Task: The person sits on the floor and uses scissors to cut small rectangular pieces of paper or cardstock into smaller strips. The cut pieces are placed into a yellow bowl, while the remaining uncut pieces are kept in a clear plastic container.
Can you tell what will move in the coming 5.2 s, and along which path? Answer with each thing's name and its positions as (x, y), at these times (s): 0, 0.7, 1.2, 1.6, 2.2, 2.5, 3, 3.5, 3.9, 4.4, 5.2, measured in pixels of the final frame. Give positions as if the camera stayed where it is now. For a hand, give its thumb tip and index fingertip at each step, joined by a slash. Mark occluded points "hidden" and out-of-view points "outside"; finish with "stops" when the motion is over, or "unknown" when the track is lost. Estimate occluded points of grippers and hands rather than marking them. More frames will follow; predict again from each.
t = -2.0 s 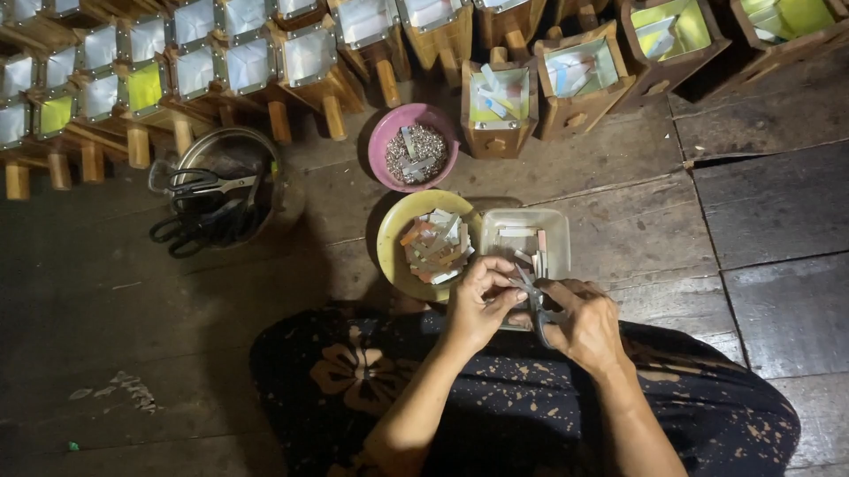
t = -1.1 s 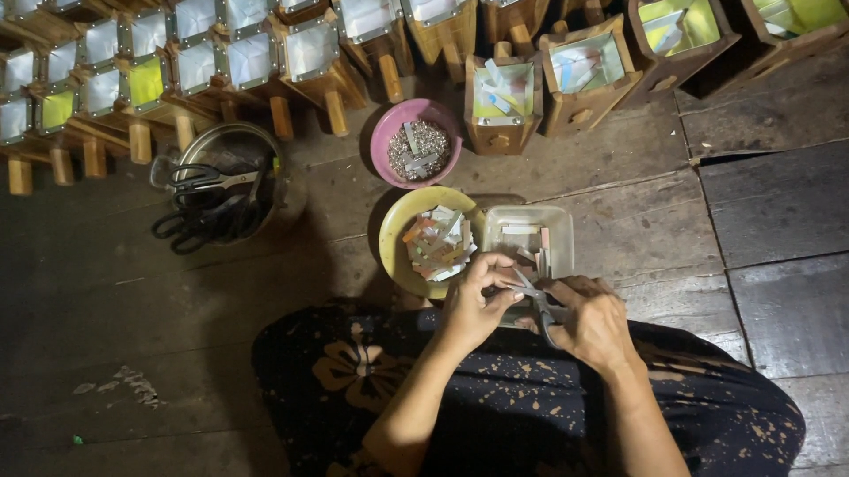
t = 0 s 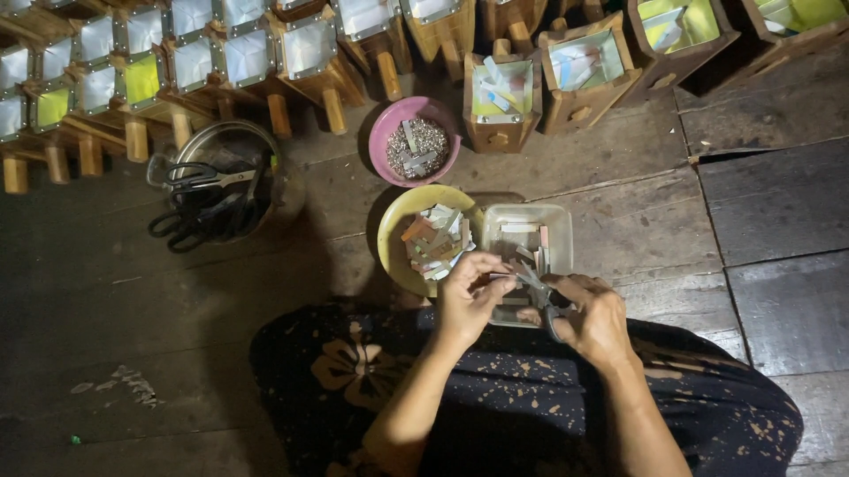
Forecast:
dark-handled metal scissors: (541, 294) (550, 290) (542, 295) (541, 296) (535, 301) (535, 300) (537, 300) (539, 296) (535, 299) (535, 300) (568, 290)
left hand: (511, 281)/(495, 263) (507, 273)/(495, 262) (510, 275)/(497, 262) (512, 279)/(502, 263) (515, 284)/(510, 264) (527, 294)/(517, 271) (526, 291)/(513, 270) (520, 284)/(504, 263) (513, 288)/(503, 260) (516, 299)/(511, 262) (479, 266)/(485, 258)
right hand: (550, 320)/(544, 289) (526, 314)/(540, 289) (523, 322)/(538, 294) (518, 326)/(534, 292) (537, 324)/(538, 294) (538, 322)/(541, 297) (546, 328)/(541, 298) (543, 321)/(535, 294) (548, 323)/(546, 298) (551, 328)/(540, 299) (555, 307)/(569, 280)

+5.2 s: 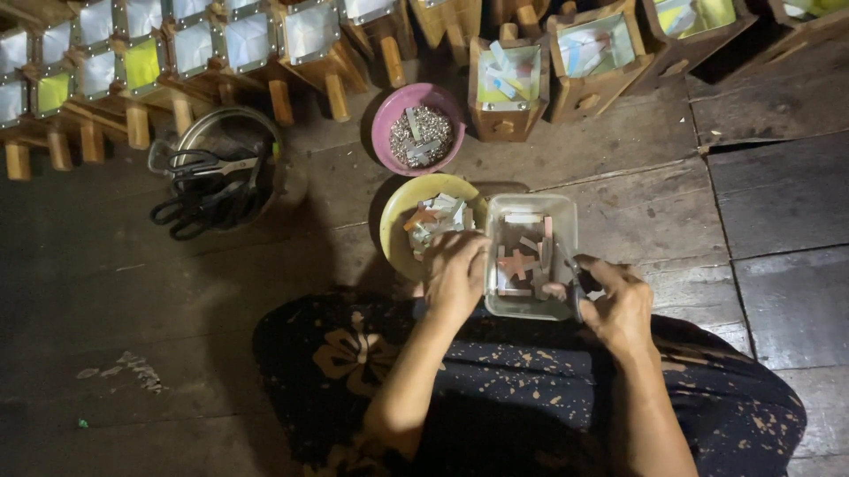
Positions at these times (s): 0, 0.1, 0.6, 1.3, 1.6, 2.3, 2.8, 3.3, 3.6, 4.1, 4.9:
dark-handled metal scissors: (573, 281) (578, 283) (576, 276) (584, 273) (584, 275) (582, 276) (580, 279) (545, 283) stops
left hand: (483, 255)/(490, 247) (523, 249)/(512, 243) (549, 278)/(543, 264) (547, 288)/(543, 271) (543, 289)/(541, 271) (541, 289)/(543, 271) (537, 278)/(537, 263) (530, 274)/(529, 267) (536, 277)/(535, 267) (530, 277)/(528, 267) (530, 275)/(525, 267)
right hand: (559, 297)/(574, 270) (562, 292)/(576, 263) (569, 293)/(577, 262) (571, 289)/(588, 261) (573, 293)/(590, 262) (568, 293)/(586, 266) (564, 295)/(583, 270) (538, 306)/(549, 276) (542, 304)/(547, 274) (547, 309)/(548, 280) (538, 312)/(543, 283)

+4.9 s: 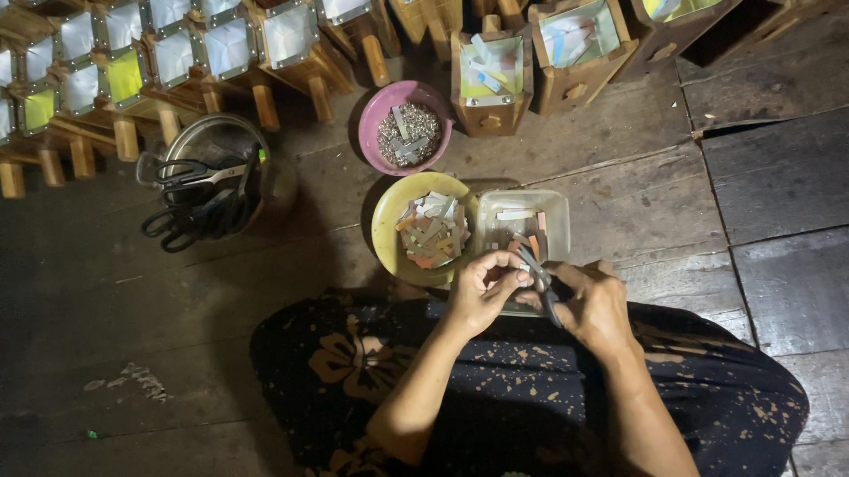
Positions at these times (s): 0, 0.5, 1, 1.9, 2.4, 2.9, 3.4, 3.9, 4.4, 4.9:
dark-handled metal scissors: (543, 281) (544, 280) (539, 284) (539, 288) (556, 296) (564, 307) (560, 312) (567, 317) stops
small cardstock strip: (524, 270) (521, 265) (507, 268) (504, 269) (530, 265) (535, 277) (540, 289) stops
left hand: (527, 273)/(523, 265) (521, 268)/(517, 247) (517, 275)/(509, 251) (520, 277)/(509, 252) (523, 267)/(516, 256) (529, 270)/(520, 257) (546, 295)/(536, 267) (553, 304)/(539, 283) (553, 304)/(537, 287) (551, 304)/(534, 290)
right hand: (538, 310)/(542, 280) (532, 308)/(546, 280) (558, 313)/(548, 283) (552, 317)/(542, 287) (534, 308)/(546, 284) (531, 317)/(542, 293) (553, 336)/(565, 307) (555, 331)/(570, 308) (555, 332)/(568, 311) (558, 338)/(568, 312)

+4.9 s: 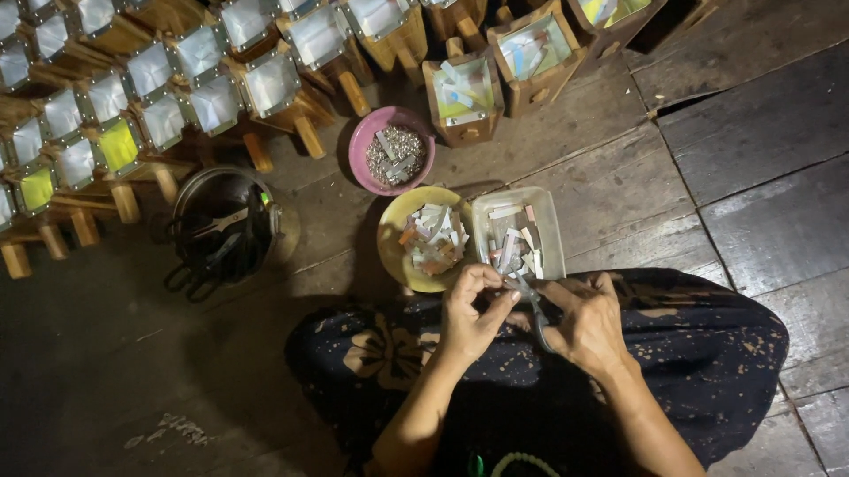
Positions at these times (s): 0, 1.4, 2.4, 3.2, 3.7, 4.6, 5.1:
dark-handled metal scissors: (533, 303) (539, 310) (584, 291) (571, 290) (577, 294) (553, 297) (543, 295)
small cardstock strip: hidden hidden hidden hidden (524, 260) (525, 272) (525, 277)
left hand: (518, 292)/(499, 282) (516, 305)/(509, 284) (514, 252)/(511, 252) (524, 275)/(517, 259) (526, 271)/(526, 257) (519, 276)/(513, 257) (527, 284)/(515, 268)
right hand: (532, 322)/(537, 296) (532, 328)/(542, 305) (558, 309)/(577, 280) (551, 304)/(566, 280) (551, 307)/(569, 282) (538, 318)/(556, 286) (545, 316)/(549, 286)

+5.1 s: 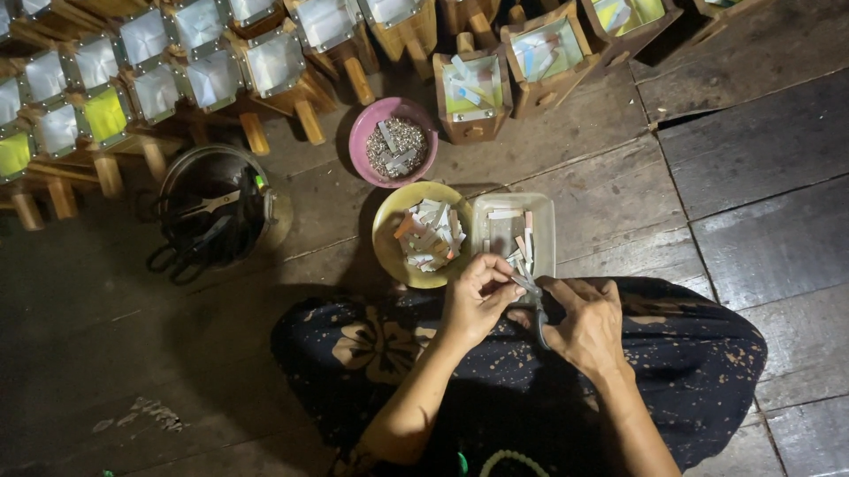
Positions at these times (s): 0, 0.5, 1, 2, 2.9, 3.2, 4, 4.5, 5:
small cardstock strip: (519, 280) (517, 280) (516, 278) (508, 284) (502, 288) (501, 284) (513, 278) (509, 287) (511, 288)
left hand: (520, 287)/(510, 270) (521, 288)/(507, 274) (520, 289)/(503, 276) (519, 293)/(510, 269) (516, 299)/(512, 275) (517, 294)/(510, 272) (504, 277)/(498, 264) (501, 285)/(494, 277) (503, 288)/(497, 277)
right hand: (535, 319)/(540, 290) (530, 318)/(536, 286) (539, 323)/(538, 290) (543, 327)/(539, 292) (546, 333)/(535, 298) (540, 332)/(542, 302) (514, 326)/(525, 300) (530, 327)/(544, 294) (515, 334)/(540, 293)

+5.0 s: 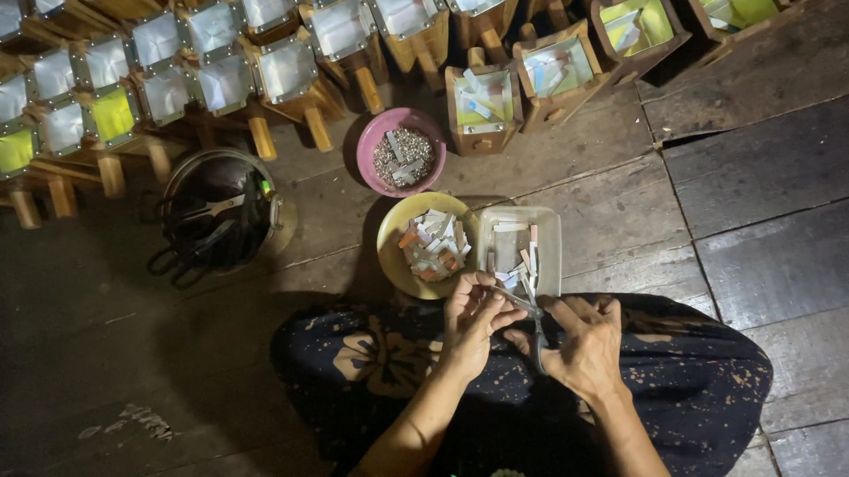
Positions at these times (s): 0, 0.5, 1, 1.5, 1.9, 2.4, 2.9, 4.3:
left hand: (500, 295)/(494, 285) (500, 294)/(492, 284) (498, 293)/(494, 282) (517, 305)/(512, 284) (521, 307)/(511, 294) (519, 306)/(505, 295) (522, 309)/(509, 295) (517, 309)/(510, 285)
right hand: (511, 341)/(537, 301) (527, 339)/(535, 299) (523, 330)/(529, 305) (527, 332)/(535, 308) (530, 334)/(538, 308) (528, 333)/(533, 305) (535, 337)/(538, 308) (535, 341)/(540, 315)

